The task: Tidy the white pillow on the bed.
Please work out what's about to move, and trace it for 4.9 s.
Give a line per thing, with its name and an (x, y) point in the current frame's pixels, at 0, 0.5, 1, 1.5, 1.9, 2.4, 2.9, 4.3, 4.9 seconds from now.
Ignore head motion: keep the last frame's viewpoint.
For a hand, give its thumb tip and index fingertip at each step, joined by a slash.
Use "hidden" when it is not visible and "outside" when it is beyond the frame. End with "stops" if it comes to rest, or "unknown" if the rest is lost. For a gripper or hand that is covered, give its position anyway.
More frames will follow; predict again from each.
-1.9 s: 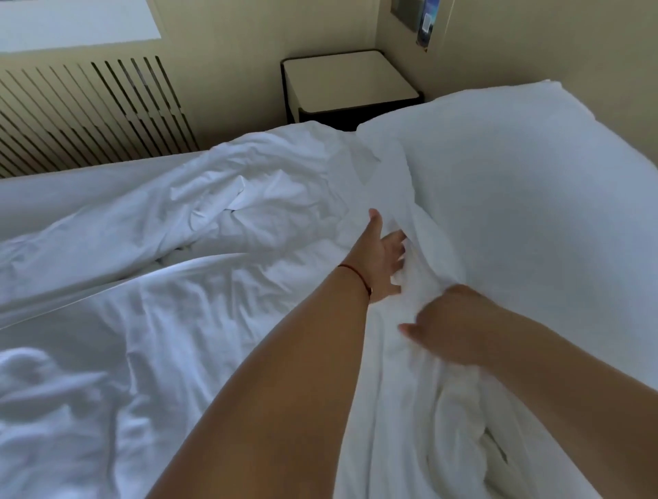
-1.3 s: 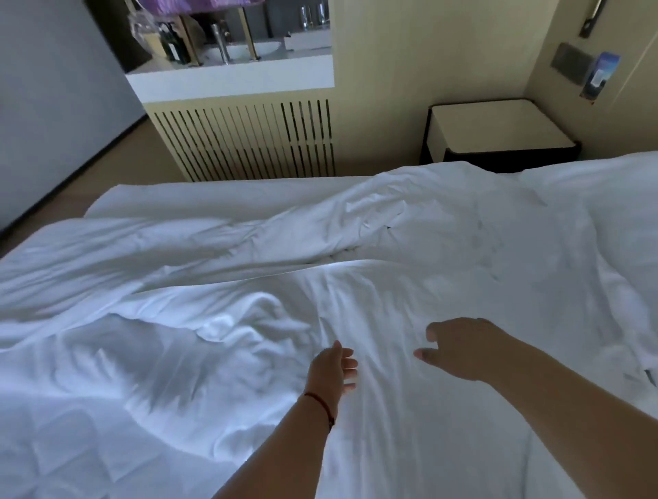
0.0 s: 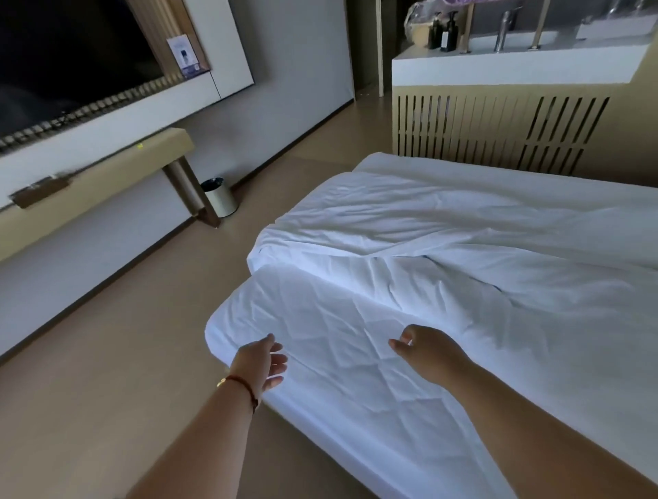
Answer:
white duvet: (524, 273) (524, 273) (401, 234) (358, 234) (339, 243) (400, 258) (454, 249) (438, 269) (422, 269)
left hand: (271, 337)/(284, 350) (286, 250)/(287, 267) (300, 233)/(304, 250) (285, 237)/(286, 241) (258, 256)/(254, 268) (358, 241)/(347, 249) (415, 240)/(402, 238) (379, 304)/(385, 282) (357, 279)/(349, 289)
right hand: (390, 337)/(404, 343) (338, 269)/(352, 269) (322, 291)/(347, 270) (311, 257)/(320, 265) (278, 284)/(288, 293) (393, 269)/(393, 278) (444, 249)/(447, 262) (418, 249)/(431, 261) (412, 280)/(430, 309)

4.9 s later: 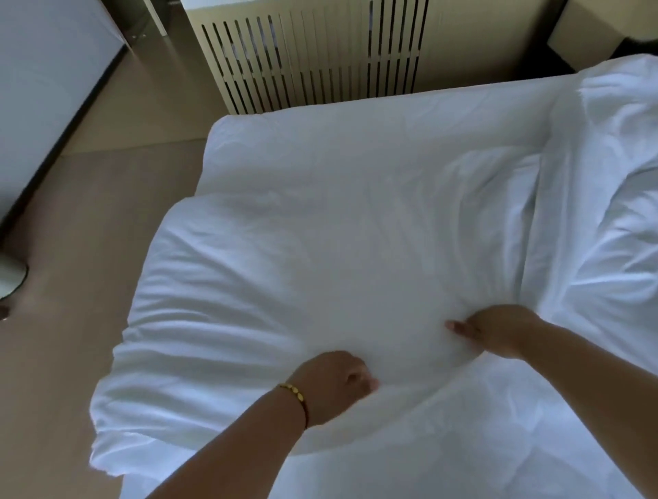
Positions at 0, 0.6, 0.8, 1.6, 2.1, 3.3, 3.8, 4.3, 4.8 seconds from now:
white duvet: (432, 288) (315, 300) (228, 314) (184, 322) (139, 313) (435, 255) (447, 238) (470, 253) (405, 284)
left hand: (378, 377)/(361, 388) (139, 393)/(107, 412) (100, 406)/(126, 430) (87, 400)/(108, 396) (16, 332)/(11, 319) (297, 313)/(285, 281) (286, 257)/(271, 230) (351, 285)/(341, 253) (240, 295)/(232, 321)
right hand: (441, 319)/(473, 341) (252, 326)/(280, 301) (88, 359)/(136, 315) (93, 382)/(124, 353) (106, 273)/(122, 280) (362, 238)/(409, 250) (346, 211)/(361, 208) (406, 218)/(449, 186) (320, 298)/(340, 272)

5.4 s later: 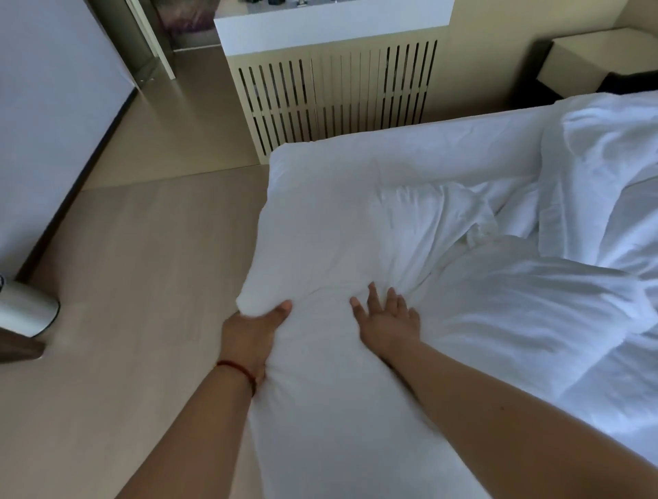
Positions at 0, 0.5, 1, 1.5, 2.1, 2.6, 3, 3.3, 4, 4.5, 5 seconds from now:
white duvet: (463, 298) (519, 309) (508, 255) (508, 255) (508, 255) (508, 255) (508, 255) (486, 250) (492, 242) (565, 237) (566, 230)
left hand: (293, 304)/(275, 303) (321, 300)/(283, 290) (505, 291)/(477, 278) outside outside outside (613, 232)/(593, 243) (577, 216)/(557, 213) (577, 191)/(549, 198) outside/(648, 175) outside
right hand: (357, 309)/(371, 285) (422, 299)/(429, 271) (570, 310)/(560, 331) outside outside outside outside (620, 196)/(608, 191) (639, 184)/(638, 174) outside outside

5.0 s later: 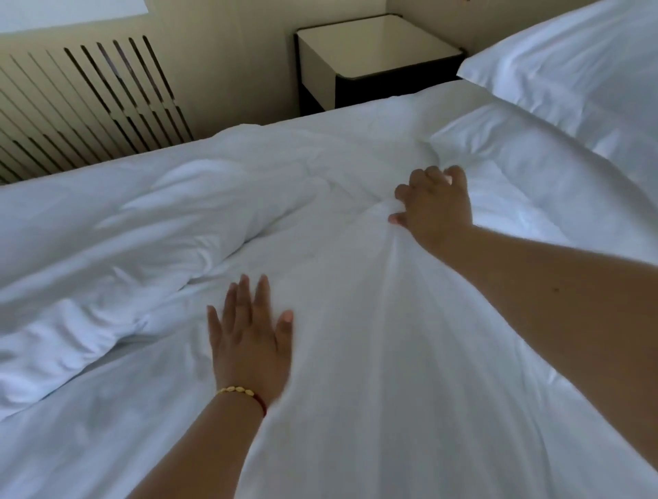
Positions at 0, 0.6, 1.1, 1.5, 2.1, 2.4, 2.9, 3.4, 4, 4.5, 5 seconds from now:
white duvet: (319, 298) (230, 333) (224, 355) (180, 433) outside outside (248, 448) (318, 393) (316, 408) (358, 423) (366, 395)
left hand: (283, 314)/(257, 277) (32, 251)/outside (100, 315)/(102, 310) outside outside unknown
right hand: (390, 211)/(401, 189) (267, 347)/(284, 303) (277, 307)/(294, 291) outside outside outside outside outside (583, 370)/(573, 339) (643, 379)/outside (594, 348)/(616, 343)

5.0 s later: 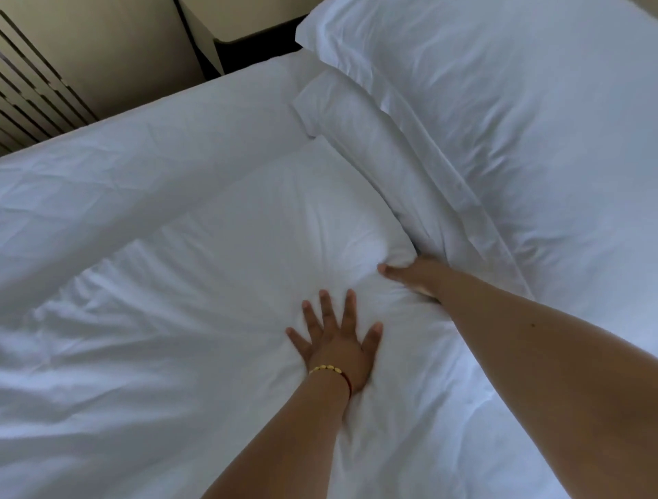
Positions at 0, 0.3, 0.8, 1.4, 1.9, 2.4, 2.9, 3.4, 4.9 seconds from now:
white duvet: (247, 329) (235, 336) (89, 475) hidden outside outside outside outside outside
left hand: (376, 323)/(347, 289) (359, 317)/(345, 289) (187, 440)/(213, 427) outside outside outside outside unknown
right hand: (372, 264)/(413, 258) (371, 268)/(407, 263) (229, 301)/(288, 265) unknown

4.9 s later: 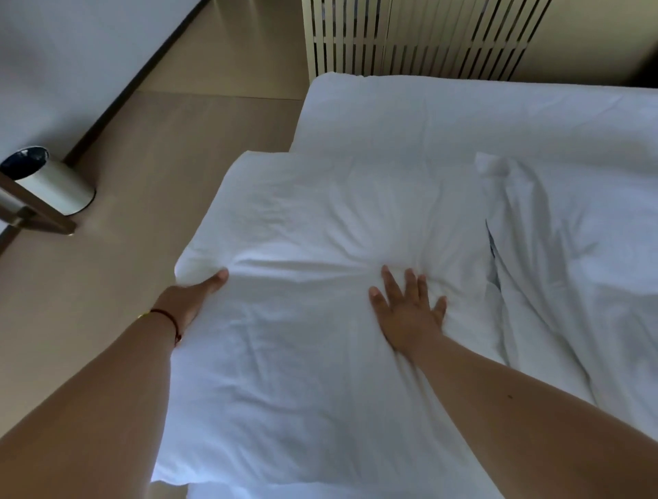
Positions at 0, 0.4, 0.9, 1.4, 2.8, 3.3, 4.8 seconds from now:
white duvet: (422, 309) (475, 316) outside outside outside outside outside
left hand: (232, 268)/(201, 291) (328, 223)/(321, 220) outside outside outside outside outside
right hand: (374, 291)/(386, 266) (442, 238)/(425, 252) outside outside outside outside outside

